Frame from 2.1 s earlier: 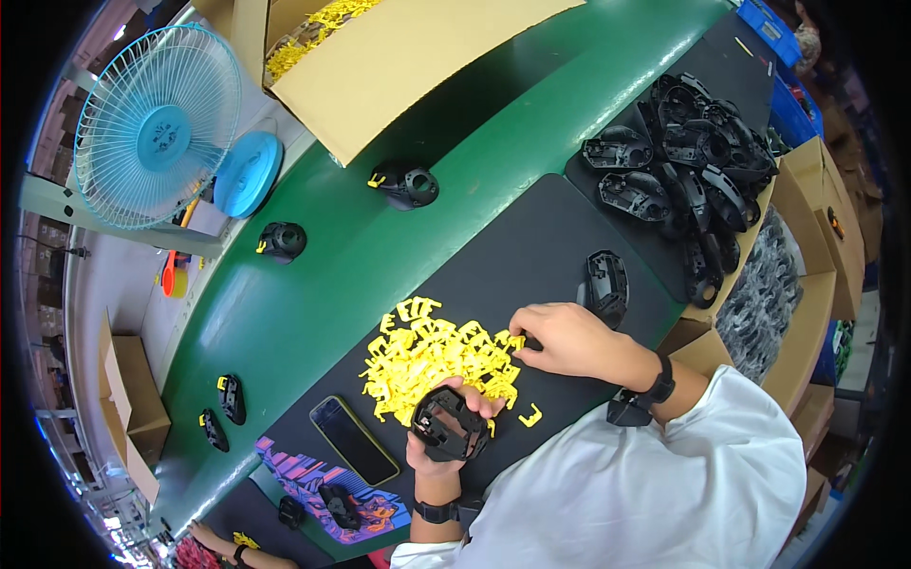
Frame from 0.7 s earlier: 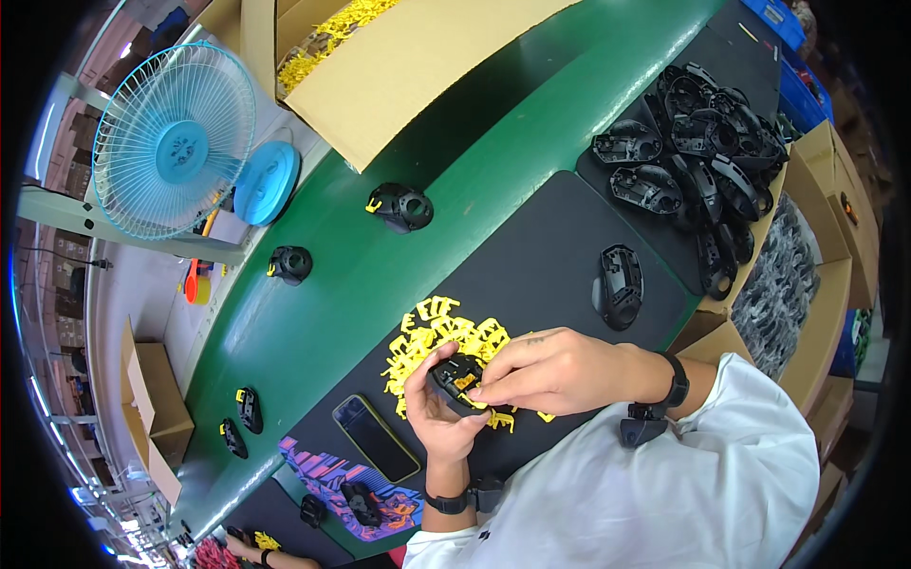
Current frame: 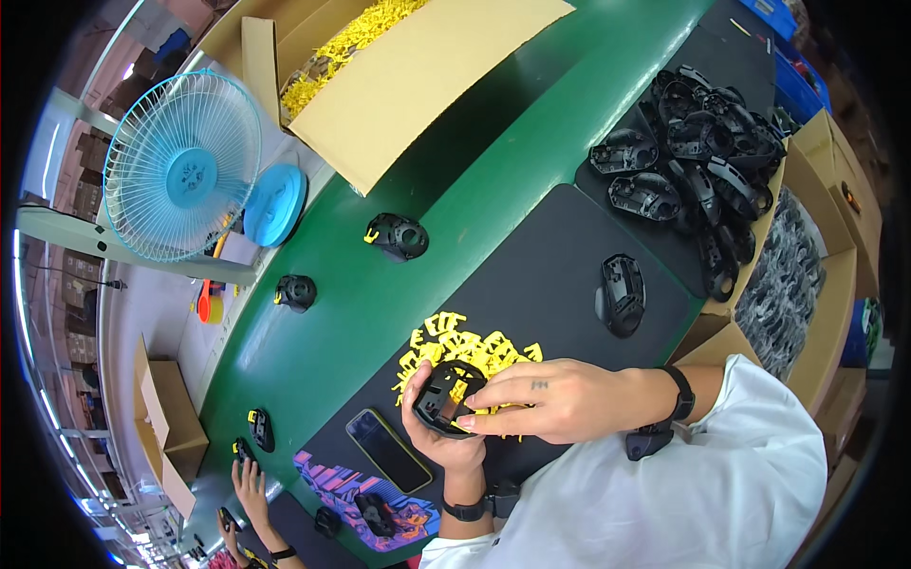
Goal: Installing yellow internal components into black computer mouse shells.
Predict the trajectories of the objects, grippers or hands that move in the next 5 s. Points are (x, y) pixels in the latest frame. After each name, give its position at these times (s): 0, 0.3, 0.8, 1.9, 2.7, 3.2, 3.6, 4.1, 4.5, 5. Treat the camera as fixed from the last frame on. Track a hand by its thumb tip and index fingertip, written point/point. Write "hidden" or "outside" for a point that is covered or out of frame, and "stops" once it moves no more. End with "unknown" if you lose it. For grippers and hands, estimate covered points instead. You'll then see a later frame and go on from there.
black mouse shell: (450, 398) (460, 389) (545, 272) (397, 247) stops
black mouse shell: (622, 294) (622, 294) (622, 294) (557, 411) (453, 446) (397, 426) (386, 403) (383, 409) (365, 428) (356, 398)
yellow plastic clip: (458, 424) (469, 399) (523, 263) (371, 237) stops
yellow plastic clip: hidden hidden hidden hidden (469, 378) (394, 464) (393, 440) (395, 436) (383, 466) (343, 423)
left hand: (483, 411)/(408, 382) (456, 420)/(430, 354) (468, 412)/(468, 389) (521, 472)/(508, 418) (436, 485)/(432, 391) (468, 472)/(351, 368) (447, 446)/(344, 361) (440, 452)/(343, 370) (422, 476)/(310, 426) (328, 434)/(325, 350)
right hand: (513, 418)/(467, 429) (489, 412)/(451, 412) (539, 293)/(548, 254) (571, 439)/(552, 392) (530, 357)/(519, 347) (456, 445)/(412, 448) (452, 432)/(410, 433) (444, 424)/(403, 432) (440, 464)/(398, 473) (392, 435)/(341, 443)

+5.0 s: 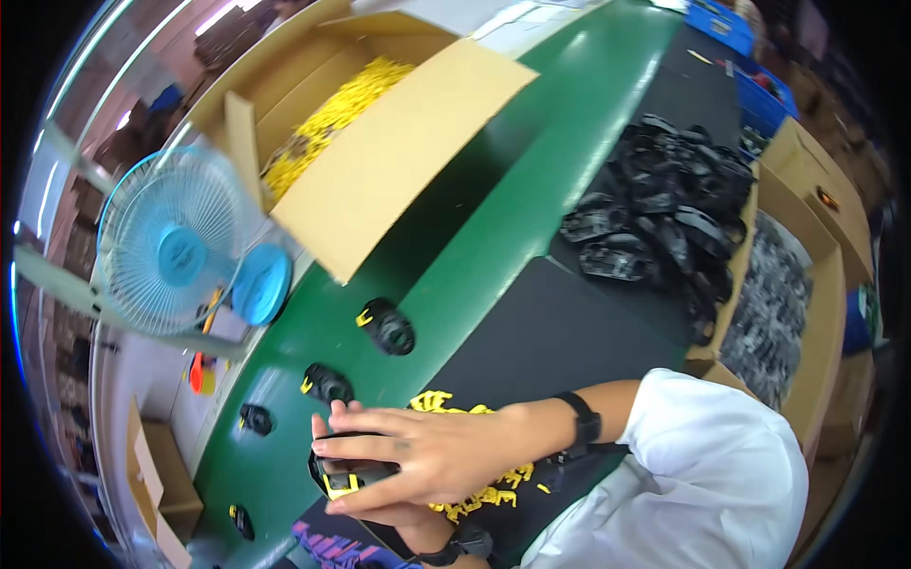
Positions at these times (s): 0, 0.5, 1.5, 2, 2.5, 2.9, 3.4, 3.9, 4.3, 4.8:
black mouse shell: (353, 464) (474, 269) (416, 325) stops
black mouse shell: (618, 260) (618, 260) (567, 407) (435, 450) (421, 474) (398, 487) (405, 487) (394, 459) (398, 432) (397, 436)
yellow plastic clip: (342, 486) (453, 264) (394, 315) stops
yellow plastic clip: (544, 488) (544, 488) (544, 488) (554, 482) (549, 468) (545, 455) (493, 443) (354, 503) (361, 444) (365, 449)
left hand: (327, 496)/(322, 420) (358, 507)/(348, 435) (496, 523)/(503, 425) (310, 524)/(366, 429) (299, 559)/(337, 429) (309, 529)/(343, 430) (348, 524)/(375, 437) (417, 523)/(340, 422) (435, 474)/(352, 401) (442, 469)/(357, 406)
right hand: (388, 497)/(339, 502) (458, 284)/(451, 244) (550, 452)/(540, 452) (578, 486)/(550, 487) (578, 468)/(558, 466) (562, 458)/(547, 444) (514, 438)/(505, 429) (412, 502)/(382, 498) (427, 452)/(392, 446) (440, 454)/(397, 457)

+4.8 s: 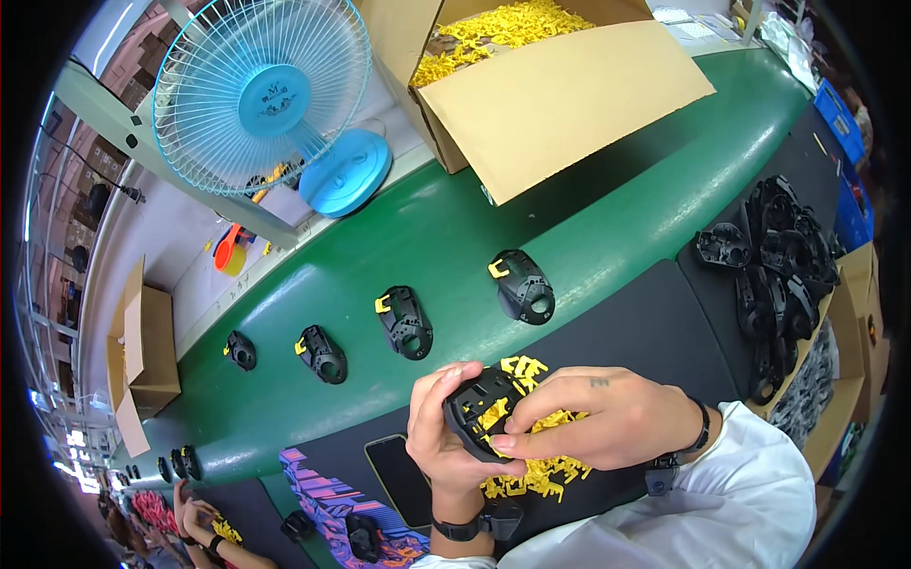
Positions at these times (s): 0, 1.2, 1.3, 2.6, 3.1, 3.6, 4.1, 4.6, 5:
black mouse shell: (484, 414) (572, 254) stops
black mouse shell: (723, 245) hidden hidden (624, 534) (628, 527) (592, 521) (543, 451) stops
yellow plastic clip: (498, 447) (549, 240) stops
yellow plastic clip: hidden hidden hidden (563, 374) (603, 370) (602, 391) (547, 484) (551, 476) (545, 495)
left hand: (541, 470)/(454, 368) (496, 465)/(491, 431) (494, 476)/(493, 446) (618, 534)/(645, 499) (632, 538)/(655, 503) (597, 556)/(612, 483) (581, 501)/(509, 419) (563, 453)/(508, 413) (577, 491)/(494, 441)
right hand: (545, 452)/(509, 452) (658, 262)/(655, 225) (683, 261)/(680, 225) (567, 380)/(555, 364) (593, 381)/(592, 358) (608, 391)/(599, 369) (593, 474)/(575, 464) (591, 468)/(571, 457) (588, 486)/(567, 480)

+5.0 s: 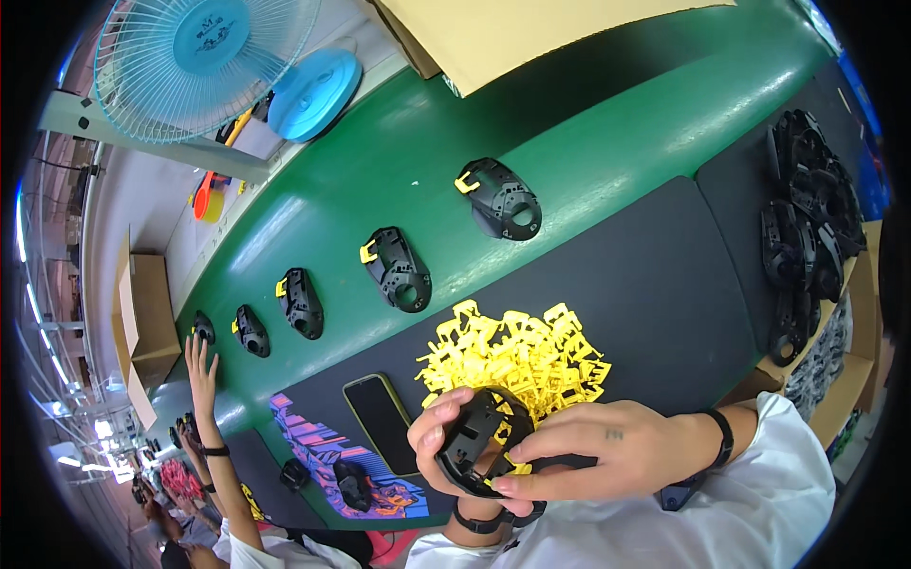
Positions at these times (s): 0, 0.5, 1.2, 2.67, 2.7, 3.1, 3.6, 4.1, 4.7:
black mouse shell: (481, 442) (505, 428) (642, 266) (493, 117) stops
black mouse shell: (781, 245) (781, 245) (781, 245) (761, 225) (759, 220) (757, 228) (571, 419) (541, 399) (562, 383)
yellow plastic clip: (494, 484) (519, 467) (620, 252) (461, 106) stops
yellow plastic clip: hidden hidden hidden hidden hidden hidden hidden (615, 283) (628, 328)
left hand: (523, 492)/(425, 428) (533, 509)/(431, 404) (515, 422)/(497, 384) (580, 372)/(562, 324) (574, 373)/(555, 327) (477, 384)/(435, 344) (493, 474)/(530, 338) (525, 418)/(530, 358) (544, 426)/(531, 356)
right hand: (540, 485)/(508, 483) (547, 474)/(517, 463) (632, 301)/(640, 241) (766, 235)/(771, 202) (764, 234)/(771, 198) (768, 233)/(769, 193) (580, 408)/(576, 357) (635, 285)/(615, 271) (632, 345)/(623, 312)

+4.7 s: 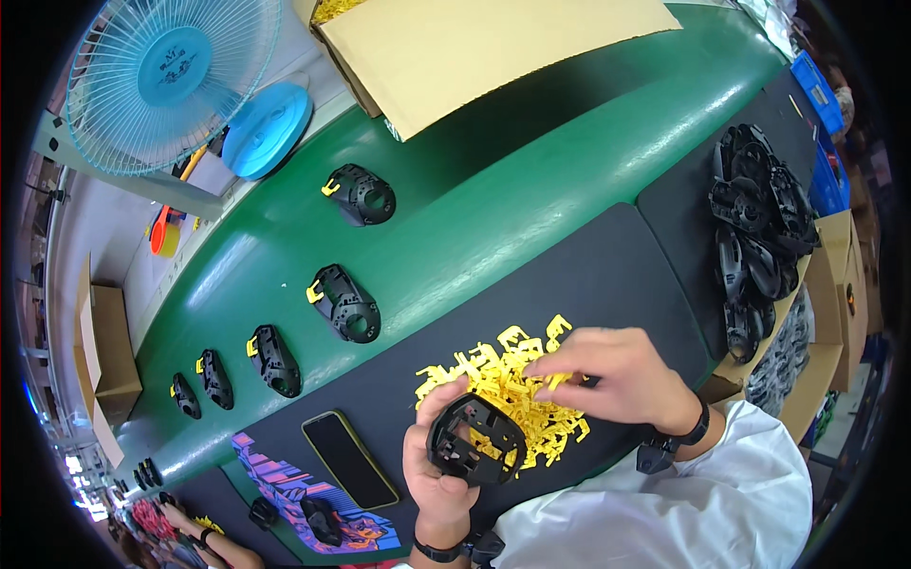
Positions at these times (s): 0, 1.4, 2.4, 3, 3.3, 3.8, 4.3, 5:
black mouse shell: (475, 440) (500, 411) (475, 410) (471, 410) (476, 405) (483, 400) (506, 409) (509, 407)
yellow plastic clip: (538, 381) (517, 441) hidden hidden hidden hidden hidden hidden
left hand: (453, 484)/(438, 417) (540, 458)/(452, 390) (481, 460)/(403, 390) (473, 458)/(402, 391) (480, 453)/(409, 385) (483, 442)/(413, 380) (508, 451)/(427, 378) (499, 448)/(424, 381)
right hand: (545, 397)/(529, 367) (548, 441)/(522, 434) (612, 343)/(602, 331) (576, 380)/(559, 363) (586, 369)/(567, 355) (576, 371)/(565, 352) unknown

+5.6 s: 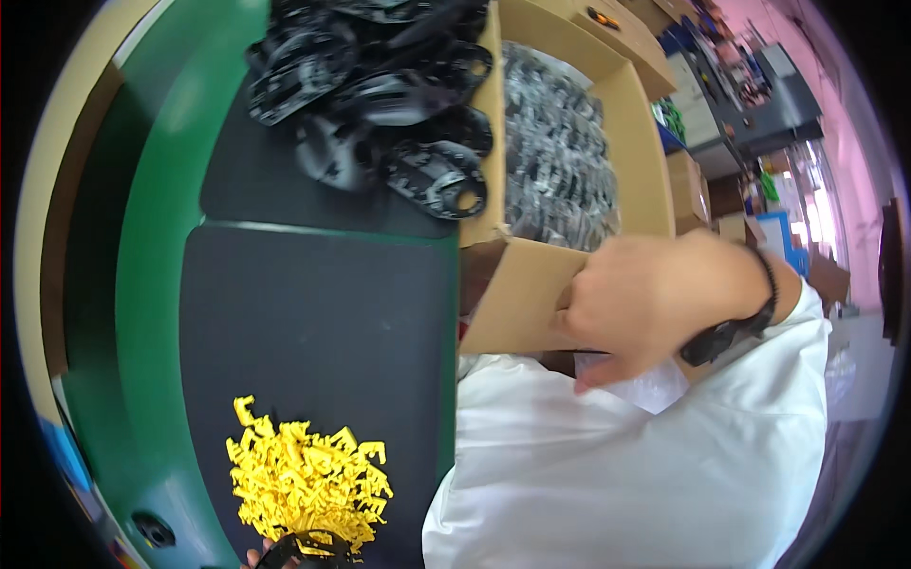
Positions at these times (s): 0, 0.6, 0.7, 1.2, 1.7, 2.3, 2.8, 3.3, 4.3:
black mouse shell: (306, 552) (319, 506) (320, 506) (345, 523) (419, 536) (350, 556) (361, 549) (341, 529) (334, 540)
left hand: outside/(238, 562) (268, 554)/(206, 511) outside/(214, 510) outside/(227, 531) (438, 562)/(311, 511) outside/(268, 532) outside/(287, 527) outside/(269, 518) outside/(276, 526)
right hand: (597, 377)/(603, 330) (512, 426)/(502, 439) (509, 414)/(504, 421) (587, 336)/(582, 333) (728, 305)/(707, 309) (514, 387)/(509, 360) (629, 233)/(621, 220) (693, 152)/(684, 147) outside

